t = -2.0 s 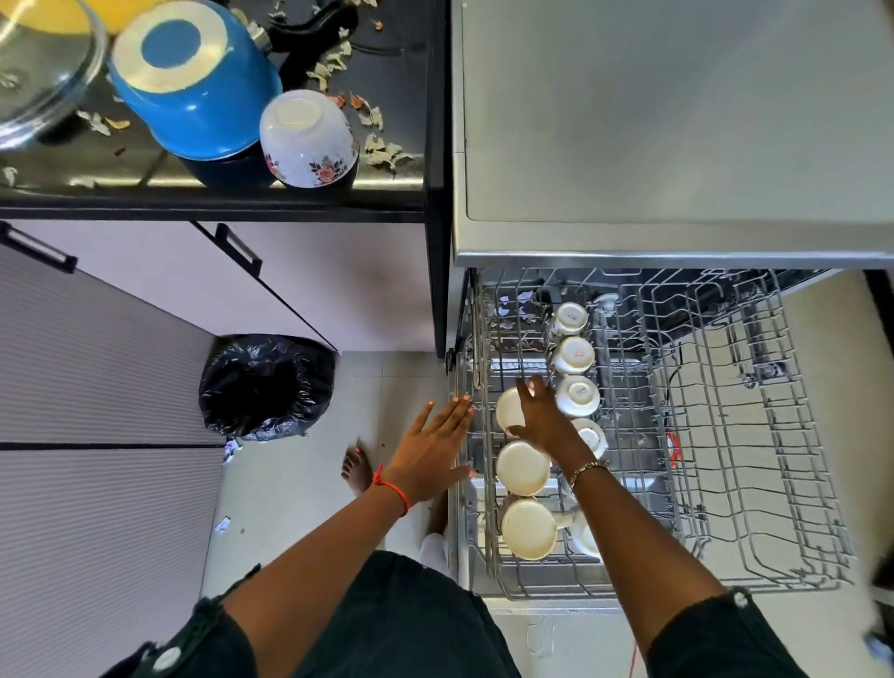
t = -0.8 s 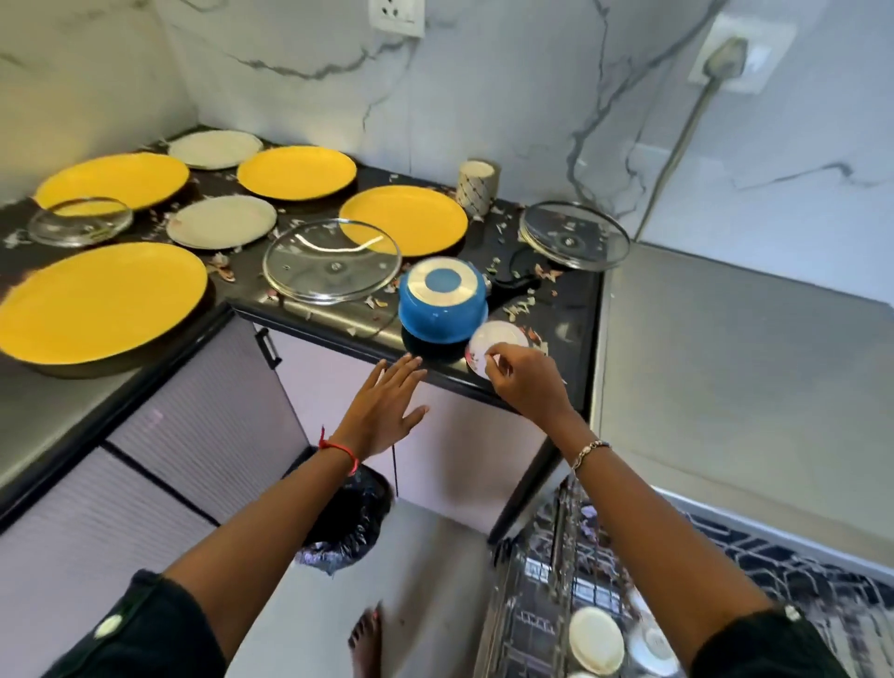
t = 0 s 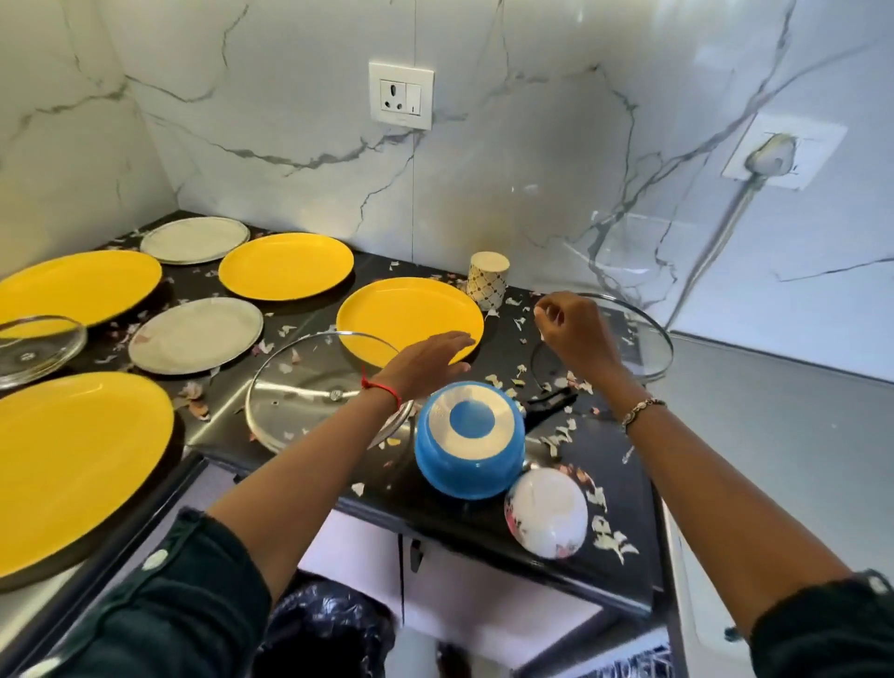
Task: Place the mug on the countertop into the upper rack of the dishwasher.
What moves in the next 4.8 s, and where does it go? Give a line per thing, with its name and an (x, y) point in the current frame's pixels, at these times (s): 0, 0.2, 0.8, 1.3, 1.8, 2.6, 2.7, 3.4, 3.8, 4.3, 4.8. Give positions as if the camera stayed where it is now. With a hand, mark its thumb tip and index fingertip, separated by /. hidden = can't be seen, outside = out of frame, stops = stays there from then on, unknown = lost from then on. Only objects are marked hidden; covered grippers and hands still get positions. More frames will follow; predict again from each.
cream mug with black lattice pattern: (487, 280) (487, 280) (487, 280) (486, 280) (515, 267) (567, 348) (576, 376) outside outside outside outside
left hand: (468, 364)/(474, 334) (496, 354)/(497, 322) (504, 379)/(503, 341) (504, 377)/(503, 339) (504, 371)/(506, 337) (495, 405)/(501, 373) (496, 429)/(503, 389) outside/(606, 614) outside outside outside
right hand: (538, 308)/(540, 316) (543, 282)/(545, 289) (502, 273)/(507, 251) (485, 279)/(491, 250) (508, 263)/(524, 239) (551, 337)/(591, 313) (557, 363)/(601, 331) outside/(717, 615) outside outside outside

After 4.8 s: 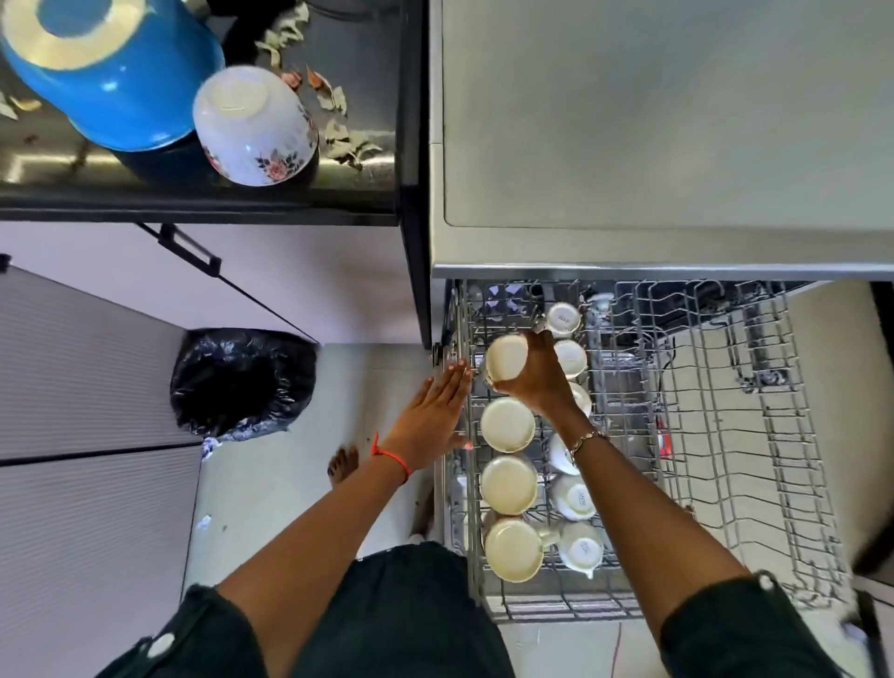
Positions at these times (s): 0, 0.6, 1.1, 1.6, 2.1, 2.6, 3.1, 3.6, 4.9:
white floral bowl: (256, 126) (256, 126) (256, 126) (256, 126) (244, 133) (236, 120) (284, 223) (439, 417) (638, 528)
left hand: (472, 436)/(467, 365) (470, 435)/(465, 367) (435, 411)/(429, 347) (268, 300)/(251, 239) (224, 273)/(170, 170) (219, 270)/(174, 169) (279, 334)/(229, 244) (422, 473)/(395, 385) (500, 533)/(526, 453)
right hand: (488, 386)/(520, 332) (481, 393)/(513, 332) (475, 345)/(486, 329) (278, 210)/(287, 205) (230, 162)/(224, 55) (226, 158)/(221, 54) (282, 264)/(287, 146) (423, 445)/(454, 354) (637, 539)/(644, 489)

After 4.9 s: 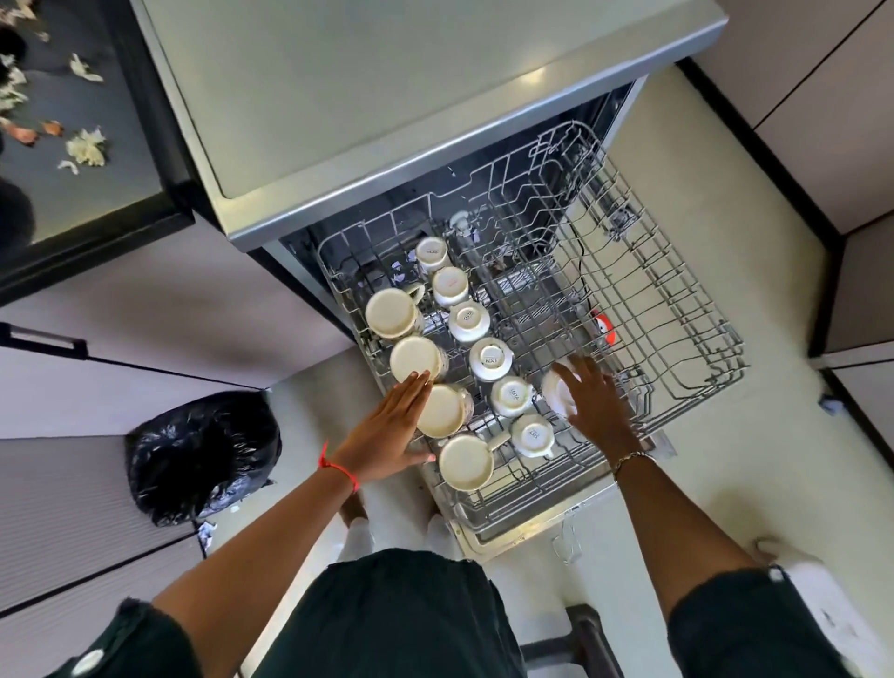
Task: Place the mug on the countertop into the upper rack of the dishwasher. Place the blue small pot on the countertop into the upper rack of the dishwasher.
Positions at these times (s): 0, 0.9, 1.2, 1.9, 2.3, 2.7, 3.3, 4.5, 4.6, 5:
left hand: (438, 450)/(430, 373) (433, 454)/(422, 379) (422, 430)/(410, 363) (153, 390)/(94, 333) outside outside outside outside outside outside
right hand: (569, 402)/(556, 358) (556, 415)/(544, 355) (507, 387)/(501, 355) (155, 308)/(170, 303) outside outside outside outside outside (48, 284)/(66, 257)

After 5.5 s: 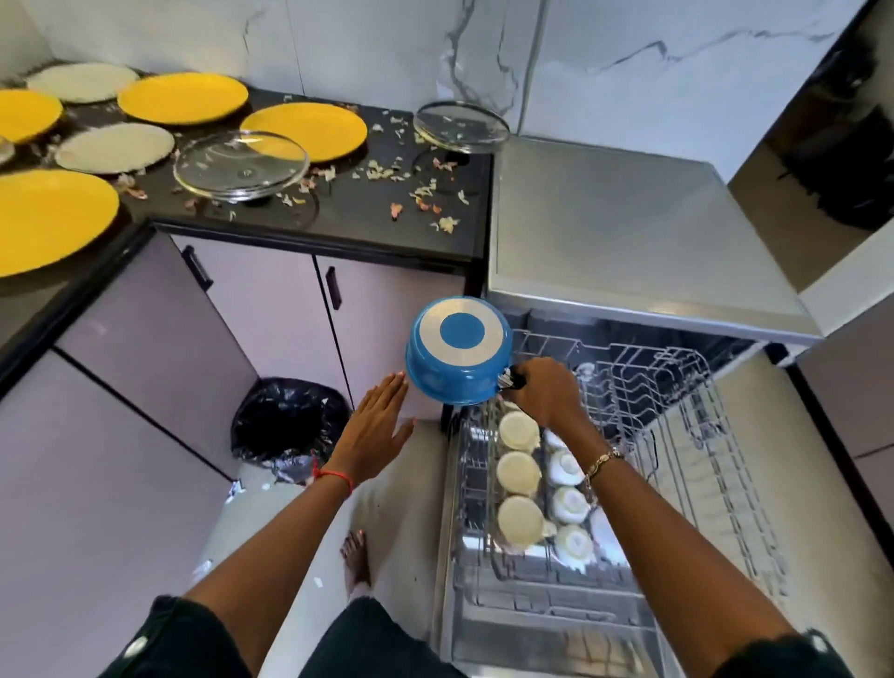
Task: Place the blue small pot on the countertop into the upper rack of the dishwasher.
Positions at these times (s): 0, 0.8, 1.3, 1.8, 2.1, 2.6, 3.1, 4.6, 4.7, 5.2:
small blue pot with black handle: (460, 350) (573, 462) (637, 460) (655, 413) (646, 397) (639, 399) (644, 402) (653, 412) stops
left hand: (414, 415)/(403, 373) (495, 523)/(489, 462) (540, 517)/(527, 453) (550, 464)/(534, 418) (531, 433)/(515, 391) (546, 424)/(512, 392) (547, 420)/(511, 396) (592, 562)/(589, 520) (597, 584)/(594, 543) (571, 613)/(588, 585)
right hand: (500, 390)/(518, 390) (599, 523)/(611, 523) (661, 514)/(671, 516) (665, 455)/(676, 462) (654, 438)/(663, 442) (642, 437)/(649, 443) (639, 441)/(646, 450) (655, 562)/(654, 544) (657, 594)/(651, 571) (675, 631)/(656, 602)

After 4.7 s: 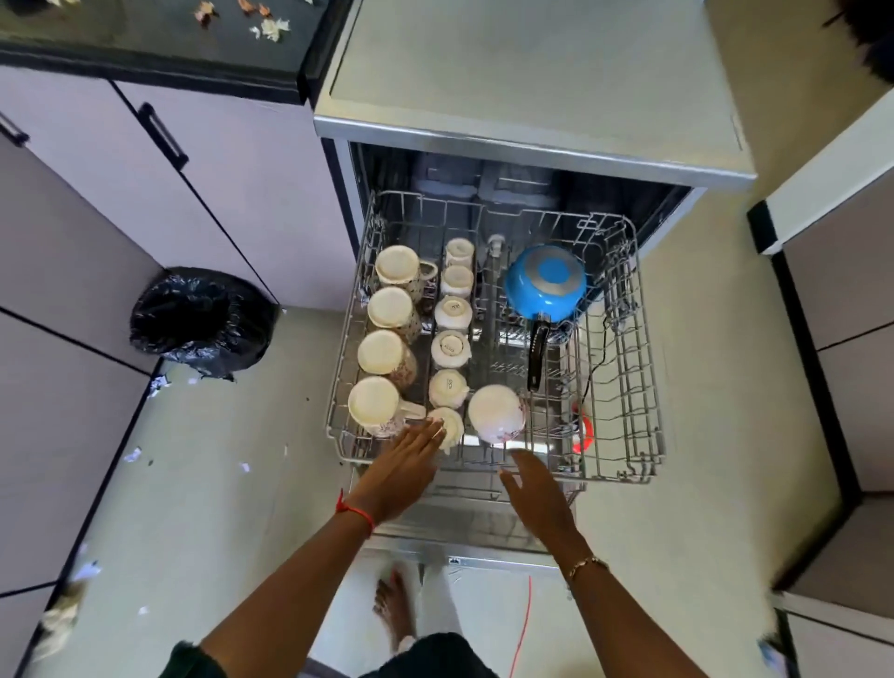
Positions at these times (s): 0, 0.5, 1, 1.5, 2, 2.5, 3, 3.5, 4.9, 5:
upper dishwasher wire rack: (497, 338) (497, 338) (495, 325) (498, 288) (500, 253) (504, 227) stops
left hand: (435, 459)/(443, 420) (414, 487)/(437, 461) (410, 497)/(436, 460) (418, 438)/(442, 408) (425, 372)/(446, 348) (440, 276)/(461, 260) (454, 230)/(464, 225) (457, 253)/(460, 221) (83, 365)/(70, 321) (23, 310)/(4, 264)
right hand: (503, 470)/(508, 447) (523, 505)/(509, 478) (521, 499)/(506, 461) (528, 436)/(512, 409) (531, 385)/(514, 355) (528, 293)/(512, 276) (532, 247)/(514, 227) (527, 250)/(517, 223) (147, 312)/(164, 283) (91, 274)/(112, 244)

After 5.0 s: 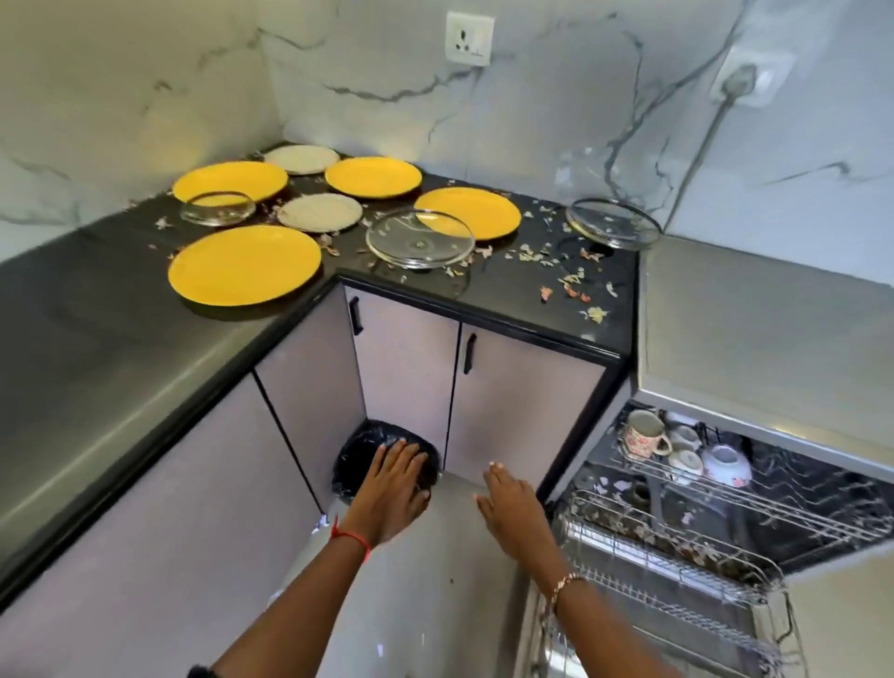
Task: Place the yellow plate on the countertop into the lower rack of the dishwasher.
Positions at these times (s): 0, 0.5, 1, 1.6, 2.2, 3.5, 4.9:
large yellow plate: (244, 264) (244, 264) (244, 264) (244, 264) (251, 264) (354, 246) (532, 493)
left hand: (426, 508)/(417, 465) (374, 387)/(372, 356) (344, 299)/(340, 277) (295, 260)/(288, 242) (197, 276)/(170, 263) (285, 268)/(280, 253) (490, 465)/(488, 461)
right hand: (478, 489)/(484, 461) (440, 350)/(450, 340) (411, 250)/(415, 261) (345, 209)/(350, 224) (312, 257)/(322, 259) (423, 234)/(420, 228) (578, 574)/(560, 564)

